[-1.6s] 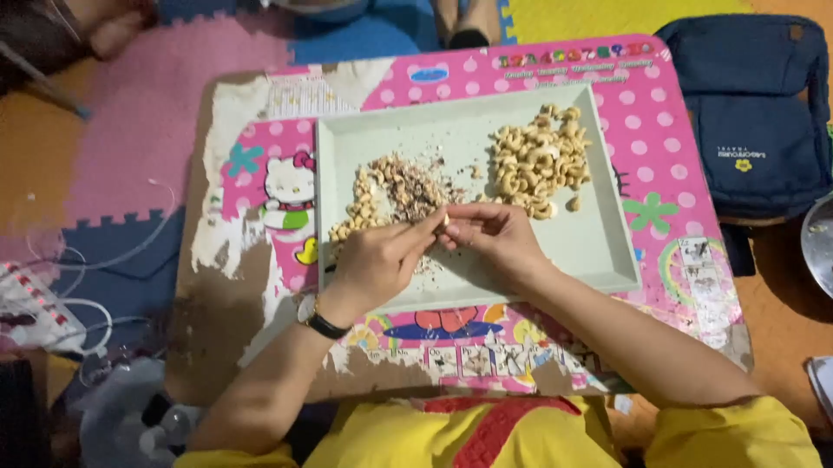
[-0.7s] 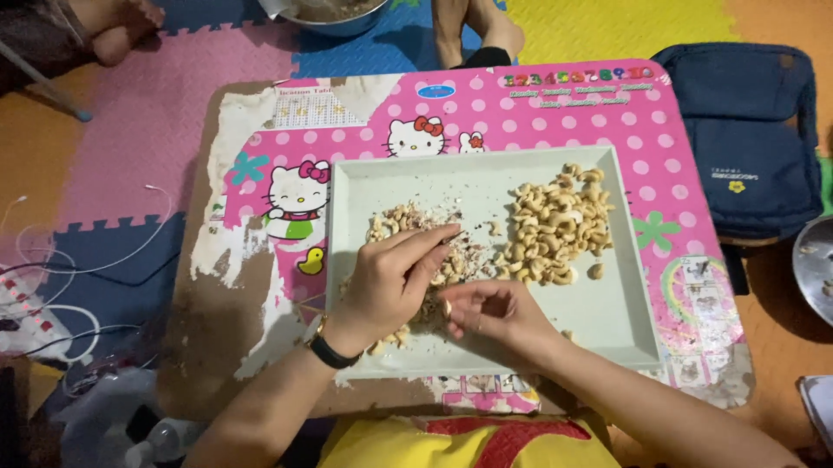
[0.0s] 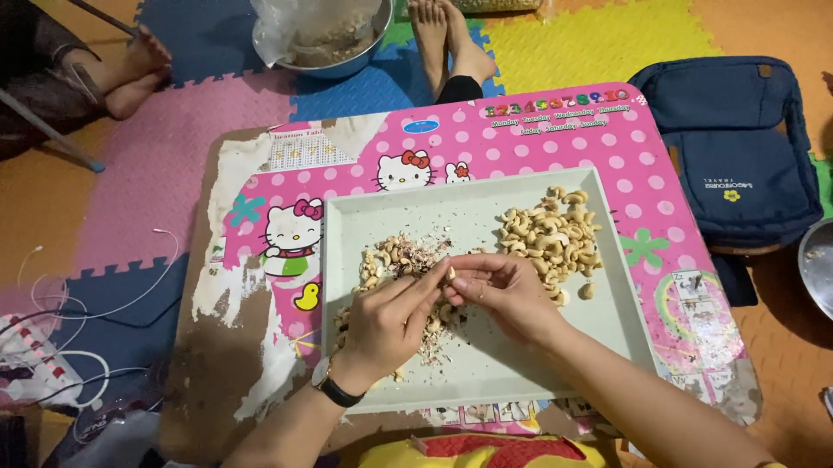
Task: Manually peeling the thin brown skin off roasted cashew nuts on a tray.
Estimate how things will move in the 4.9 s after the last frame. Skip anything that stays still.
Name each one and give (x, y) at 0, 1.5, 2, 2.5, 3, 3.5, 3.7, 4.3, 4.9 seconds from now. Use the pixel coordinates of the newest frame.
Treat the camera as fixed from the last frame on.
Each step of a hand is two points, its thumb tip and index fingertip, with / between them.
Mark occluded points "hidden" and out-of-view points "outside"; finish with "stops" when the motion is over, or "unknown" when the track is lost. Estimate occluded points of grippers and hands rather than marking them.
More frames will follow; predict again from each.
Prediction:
left hand: (431, 288)/(450, 257) (432, 290)/(454, 270) (430, 291)/(453, 272) (428, 291)/(450, 276) (430, 290)/(452, 273) (428, 291)/(450, 276) (426, 289)/(450, 275) (424, 292)/(450, 277) (436, 289)/(455, 259)

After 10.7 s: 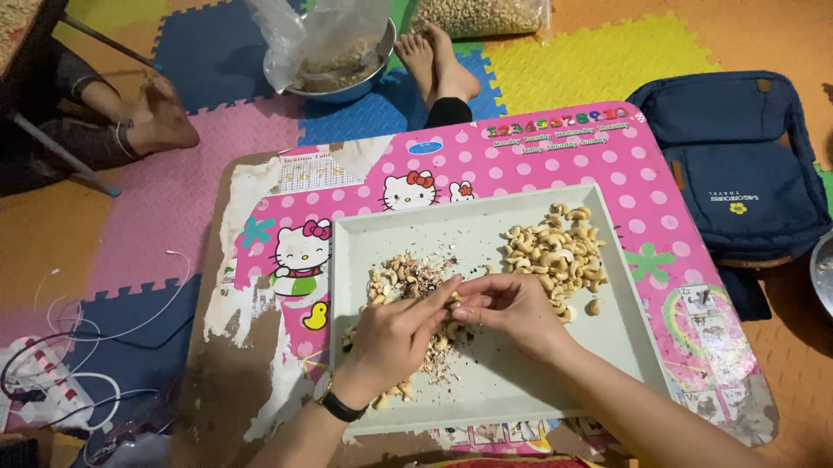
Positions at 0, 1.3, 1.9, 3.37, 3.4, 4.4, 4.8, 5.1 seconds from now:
small dark peeling knife: (397, 324) (377, 281) hidden (390, 320) stops
cashew nut: (453, 300) (468, 263) (454, 290) (456, 303) stops
left hand: (434, 311)/(458, 275) (426, 269)/(447, 248) (434, 306)/(448, 275) (429, 306)/(456, 287) (428, 306)/(456, 287) (432, 308)/(454, 290) (436, 316)/(454, 293) (433, 315)/(449, 286)
right hand: (462, 317)/(457, 297) (474, 272)/(470, 255) (461, 293)/(455, 278) (460, 302)/(458, 293) (461, 302)/(458, 295) (460, 301)/(455, 291) stops

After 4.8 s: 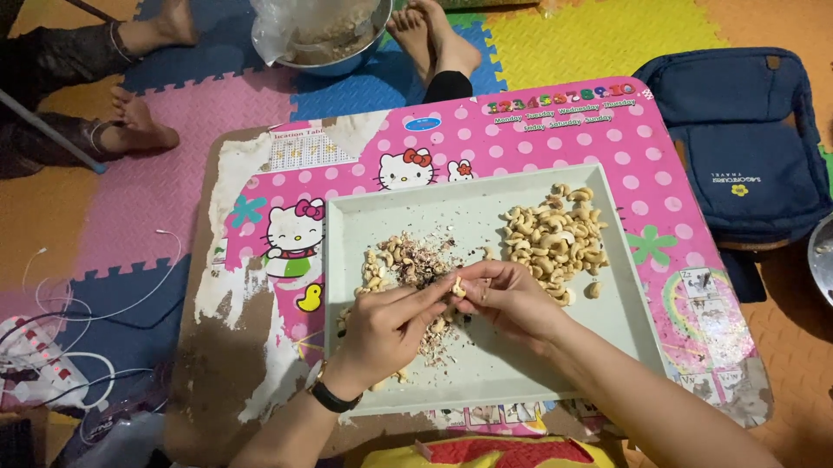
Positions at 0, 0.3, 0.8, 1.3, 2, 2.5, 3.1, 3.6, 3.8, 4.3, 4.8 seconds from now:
small dark peeling knife: (396, 308) (394, 307) (395, 307) (388, 304) (391, 307) (391, 308) (388, 309) (393, 303) (389, 301) (379, 280) (388, 274)
left hand: (439, 301)/(458, 277) (436, 299)/(453, 270) (432, 300)/(455, 274) (428, 291)/(450, 280) (424, 300)/(449, 282) (433, 300)/(447, 267) (429, 301)/(450, 273) (420, 291)/(435, 266) (411, 288)/(419, 280) (398, 271)/(408, 262) (404, 275)/(407, 261)
right hand: (465, 286)/(456, 279) (465, 288)/(452, 273) (464, 288)/(453, 275) (459, 291)/(453, 278) (465, 290)/(456, 274) (464, 293)/(454, 271) (458, 304)/(450, 279) (457, 307)/(456, 274) (455, 306)/(453, 276) (540, 263)/(527, 242) (494, 275)/(478, 260)

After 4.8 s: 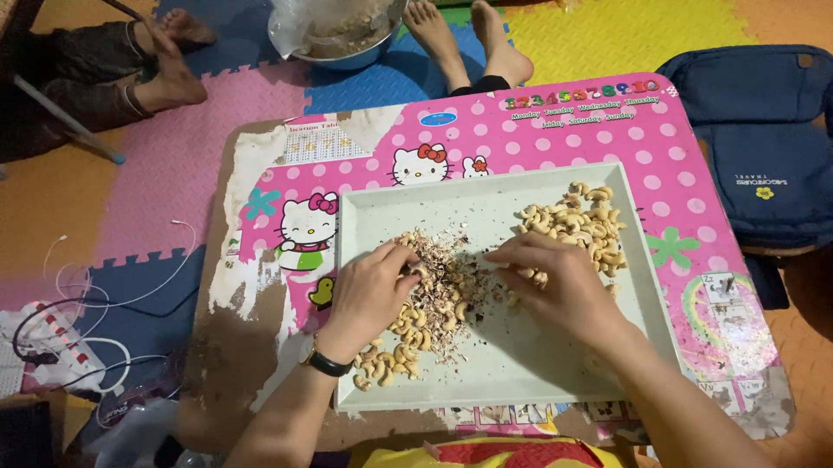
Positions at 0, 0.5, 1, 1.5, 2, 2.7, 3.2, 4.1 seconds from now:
small dark peeling knife: (397, 272) (415, 304) (407, 302) (379, 271) (382, 253) (409, 293) hidden hidden
cashew nut: hidden (450, 293) (465, 279) (488, 259) hidden hidden hidden hidden
cashew nut: hidden hidden hidden hidden hidden (447, 283) (460, 271) (458, 283)
left hand: (413, 273)/(416, 259) (438, 299)/(450, 284) (433, 291)/(445, 261) (394, 261)/(401, 237) (394, 255)/(396, 246) (446, 285)/(451, 266) (443, 290)/(452, 254) (442, 298)/(456, 255)
right hand: (503, 274)/(488, 259) (460, 307)/(453, 279) (479, 287)/(461, 269) (499, 269)/(485, 250) (542, 250)/(531, 233) (457, 297)/(445, 278) (473, 285)/(456, 272) (469, 298)/(456, 277)

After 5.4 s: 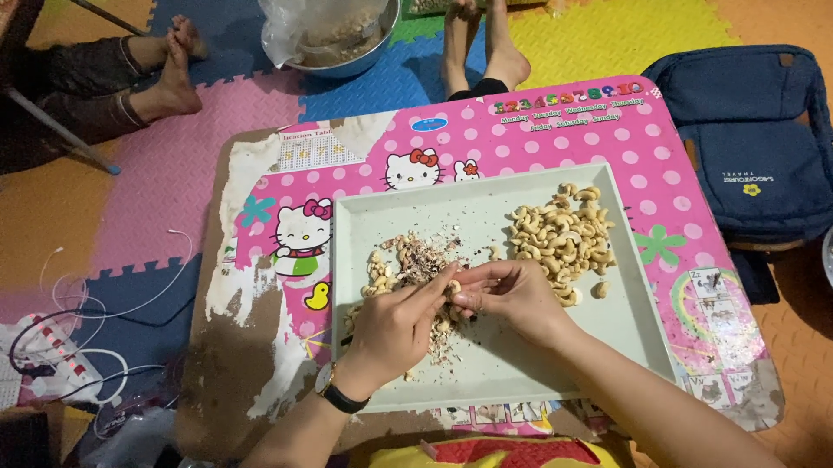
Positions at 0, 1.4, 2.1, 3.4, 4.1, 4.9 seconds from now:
right hand: (462, 302)/(455, 284) (469, 292)/(455, 282) (469, 284)/(455, 276) (469, 295)/(462, 272) (468, 295)/(466, 278) (471, 291)/(470, 276)

